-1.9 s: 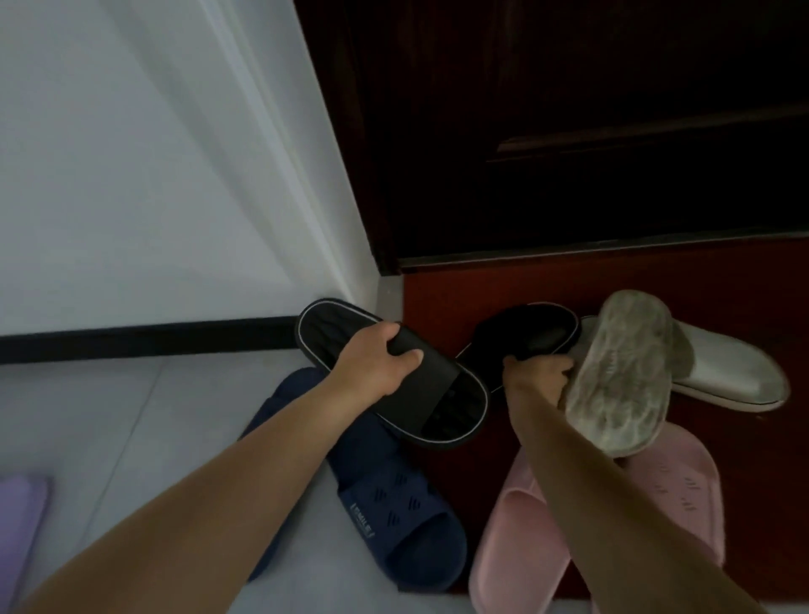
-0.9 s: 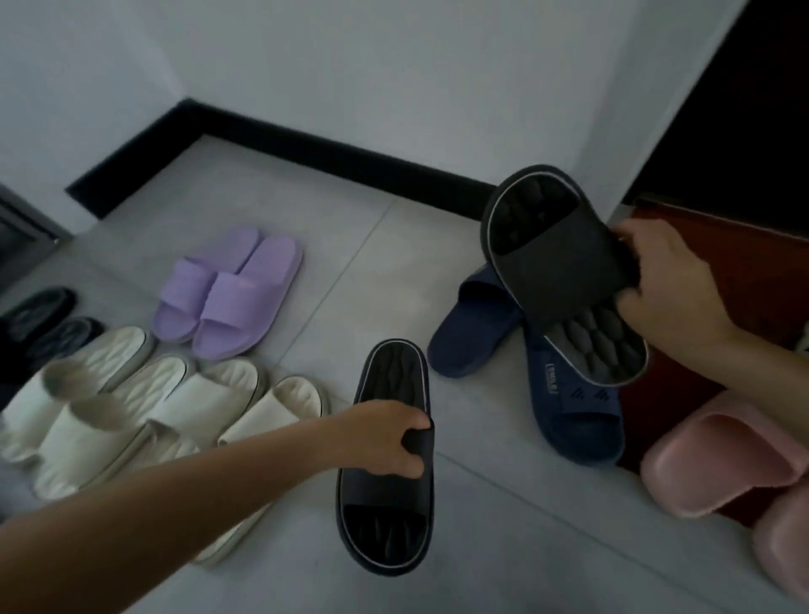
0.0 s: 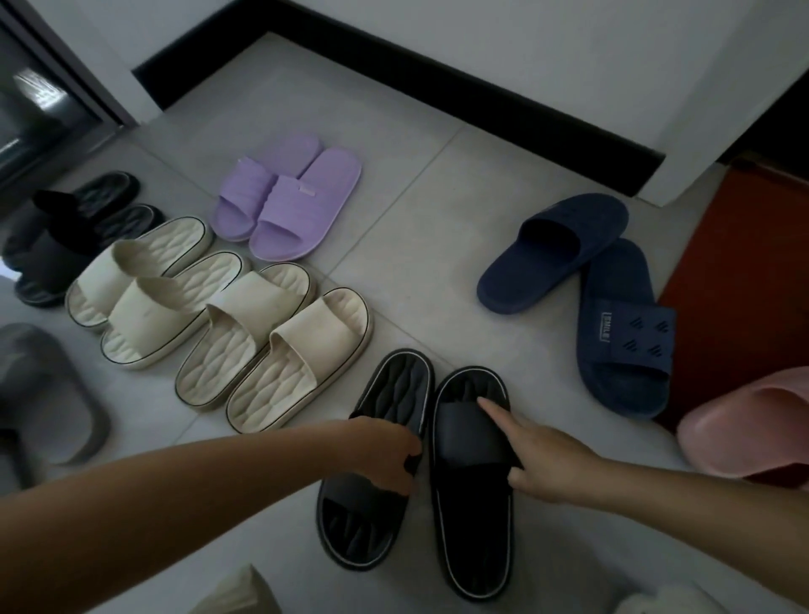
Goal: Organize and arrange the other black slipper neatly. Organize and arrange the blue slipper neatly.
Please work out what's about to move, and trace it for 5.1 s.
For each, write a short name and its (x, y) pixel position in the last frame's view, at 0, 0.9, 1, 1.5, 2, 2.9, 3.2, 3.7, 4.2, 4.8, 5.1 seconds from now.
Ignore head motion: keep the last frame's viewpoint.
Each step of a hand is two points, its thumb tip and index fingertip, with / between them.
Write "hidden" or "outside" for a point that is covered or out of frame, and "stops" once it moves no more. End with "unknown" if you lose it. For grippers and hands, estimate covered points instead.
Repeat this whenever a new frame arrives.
black slipper with white trim: (377, 458) (434, 407) (455, 420) (455, 410) (498, 431) (423, 427) stops
black slipper with white trim: (473, 479) (512, 548) (469, 538) (454, 520) (423, 492) (377, 389) stops
navy blue slipper: (552, 251) (552, 251) (552, 251) (552, 251) (552, 251) (552, 251) (567, 246) (557, 234) (537, 301) (531, 324) (527, 328)
navy blue slipper: (626, 329) (626, 329) (626, 329) (626, 329) (626, 329) (626, 329) (620, 333) (636, 321) (607, 305) (595, 325) (594, 324)
left hand: (409, 485)/(401, 461) (415, 434)/(424, 427) (442, 443)/(447, 437) (413, 457)/(376, 465) (433, 385)/(426, 371) (531, 289)/(526, 259) (581, 264)/(561, 259) (555, 224)/(556, 239) (552, 264)/(565, 274) (550, 282)/(537, 269) (557, 295)/(538, 272)
right hand: (509, 469)/(484, 388) (509, 497)/(487, 491) (487, 495)/(479, 494) (459, 492)/(451, 451) (456, 451)/(479, 475) (641, 326)/(654, 338) (607, 315)/(617, 305) (638, 273)/(660, 294) (637, 271)/(631, 274) (562, 323)/(578, 334) (561, 304)/(582, 324)

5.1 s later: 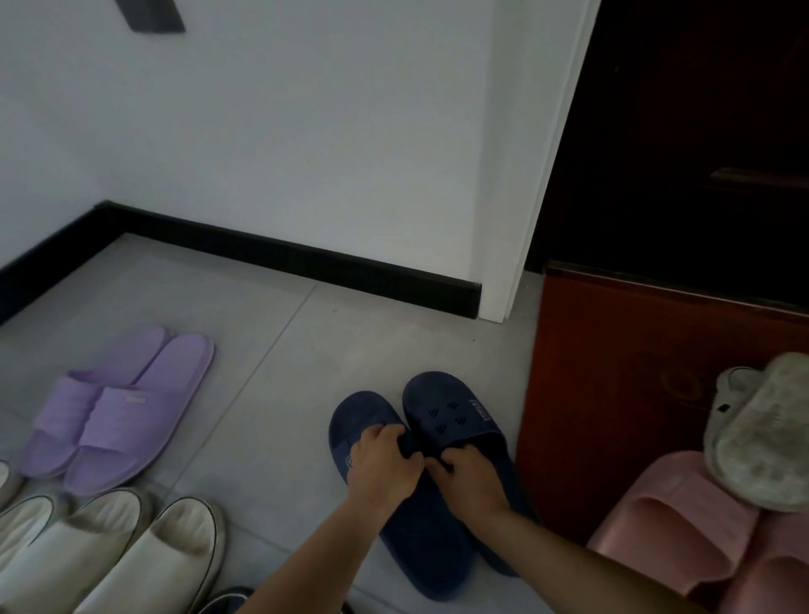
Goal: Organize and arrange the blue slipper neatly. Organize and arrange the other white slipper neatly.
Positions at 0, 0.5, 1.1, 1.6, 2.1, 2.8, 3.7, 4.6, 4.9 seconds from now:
navy blue slipper: (399, 494) (399, 494) (377, 572) (283, 587) outside outside hidden hidden hidden
navy blue slipper: (468, 466) (460, 456) (463, 535) (350, 482) outside outside hidden hidden hidden
white slipper with black trim: (762, 433) (762, 433) (762, 433) (762, 433) (762, 433) (762, 433) (762, 433) (776, 414) (748, 395)
left hand: (418, 449)/(400, 422) (414, 446)/(399, 419) (408, 447)/(393, 465) (266, 475)/(259, 485) outside outside (412, 603)/(418, 554) (671, 467)/(645, 418) (661, 443)/(635, 340)
right hand: (426, 456)/(446, 479) (418, 449)/(440, 469) (403, 525)/(441, 564) (311, 563)/(338, 604) outside outside outside (776, 431)/(792, 441) (790, 408)/(772, 410)

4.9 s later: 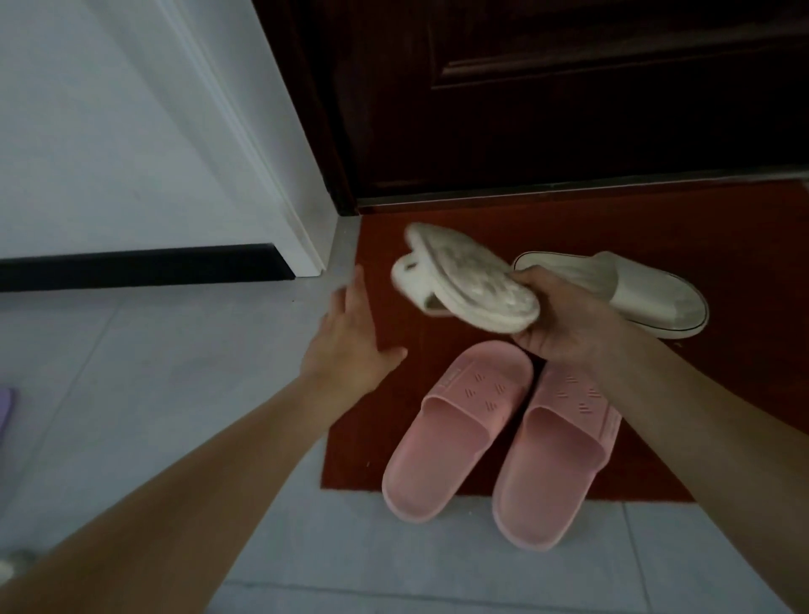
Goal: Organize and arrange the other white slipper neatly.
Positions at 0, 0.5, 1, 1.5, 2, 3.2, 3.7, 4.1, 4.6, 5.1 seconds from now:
white slipper with black trim: (465, 279) (420, 305) (354, 407) (325, 529) (331, 518) (300, 510) outside outside outside outside
white slipper with black trim: (619, 292) (610, 293) (554, 263) (239, 441) (243, 468) (215, 464) outside outside outside outside
left hand: (406, 346)/(361, 258) (404, 285)/(387, 314) (336, 387)/(337, 418) (297, 502)/(290, 525) (278, 528)/(244, 485) (240, 473)/(231, 489) outside outside outside outside
right hand: (500, 280)/(489, 286) (543, 302)/(556, 299) (577, 288)/(574, 266) (292, 439)/(298, 440) (309, 508)/(306, 497) (270, 392)/(282, 389) outside outside outside outside

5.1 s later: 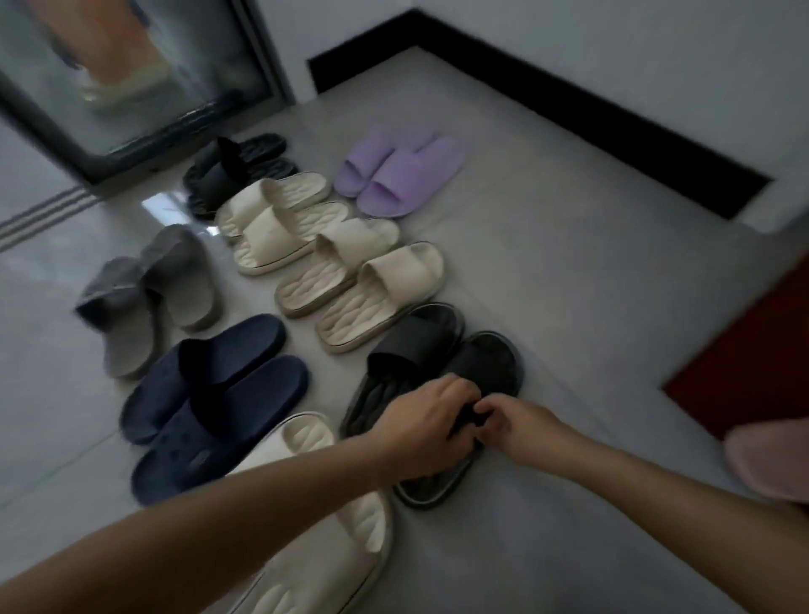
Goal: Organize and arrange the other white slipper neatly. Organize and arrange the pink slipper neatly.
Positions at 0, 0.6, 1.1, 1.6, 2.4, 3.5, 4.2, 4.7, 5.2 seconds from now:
pink slipper: (771, 458) (775, 441) (730, 428) (637, 400) (501, 503) (583, 515) (561, 548) (571, 562) (584, 568)
left hand: (475, 425)/(478, 395) outside outside (767, 429)/(764, 430) (558, 539)/(568, 519) (643, 537)/(669, 484) (625, 546)/(657, 511) (645, 596)/(664, 516) (713, 604)/(711, 539)
right hand: (469, 430)/(471, 407) outside outside outside (617, 588)/(614, 472) (690, 601)/(721, 483) outside/(701, 514) outside/(692, 518) outside

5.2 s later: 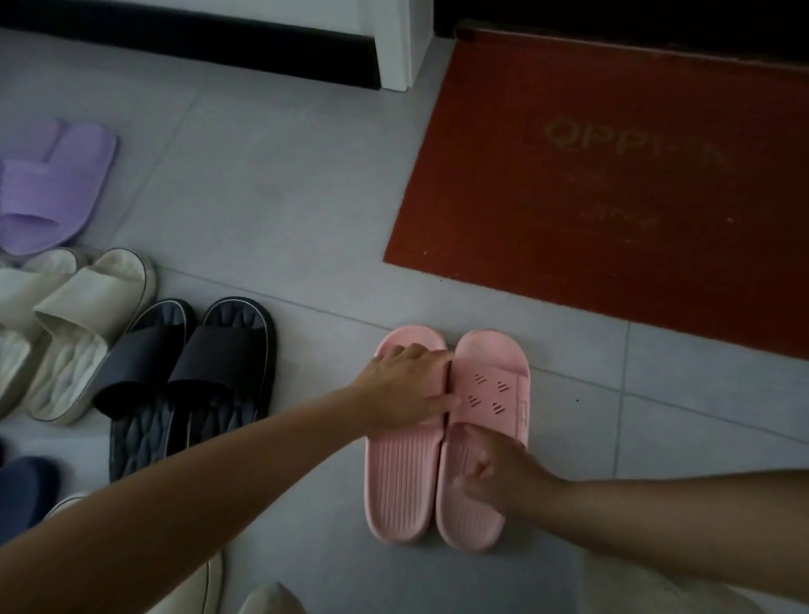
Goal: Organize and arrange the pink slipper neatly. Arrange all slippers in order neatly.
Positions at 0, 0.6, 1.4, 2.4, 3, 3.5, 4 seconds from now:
black slipper with white trim: (221, 373) (221, 373) (221, 373) (221, 373) (221, 373) (221, 373) (226, 391)
black slipper with white trim: (143, 384) (143, 384) (143, 384) (143, 384) (143, 384) (143, 384) (131, 410)
pink slipper: (407, 433) (404, 432) (438, 421) outside outside stops
pink slipper: (483, 439) (483, 437) (516, 432) outside outside stops
left hand: (456, 400)/(451, 352) (478, 397)/(470, 356) (463, 412)/(442, 337) outside outside (457, 385)/(433, 302) (143, 398)/(131, 350)
right hand: (456, 475)/(446, 432) (430, 445)/(451, 450) (562, 429)/(554, 405) outside outside (525, 429)/(500, 352) (154, 425)/(176, 416)

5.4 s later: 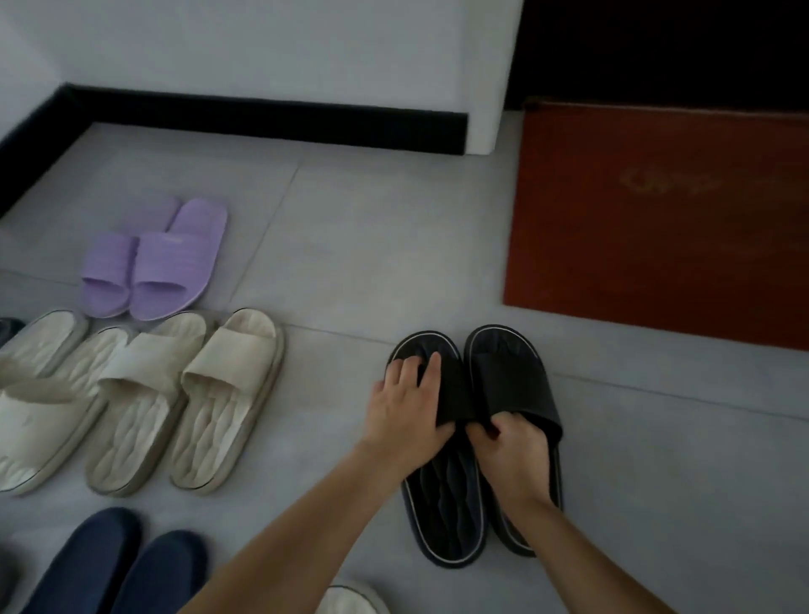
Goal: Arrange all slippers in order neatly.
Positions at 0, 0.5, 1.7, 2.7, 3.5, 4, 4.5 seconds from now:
black slipper with white trim: (514, 433) outside outside stops
black slipper with white trim: (437, 446) outside outside stops
white slipper with black trim: (351, 600) (351, 600) (351, 600) outside outside outside outside
white slipper with black trim: outside outside outside outside (782, 544) (749, 533) (766, 531)
left hand: (453, 418)/(434, 347) outside (665, 490)/(651, 426) outside/(258, 587) (798, 531)/(776, 452) (772, 522)/(747, 455) (796, 522)/(768, 452)
right hand: (472, 423)/(490, 446) outside (768, 491)/(765, 459) outside/(292, 607) outside outside outside

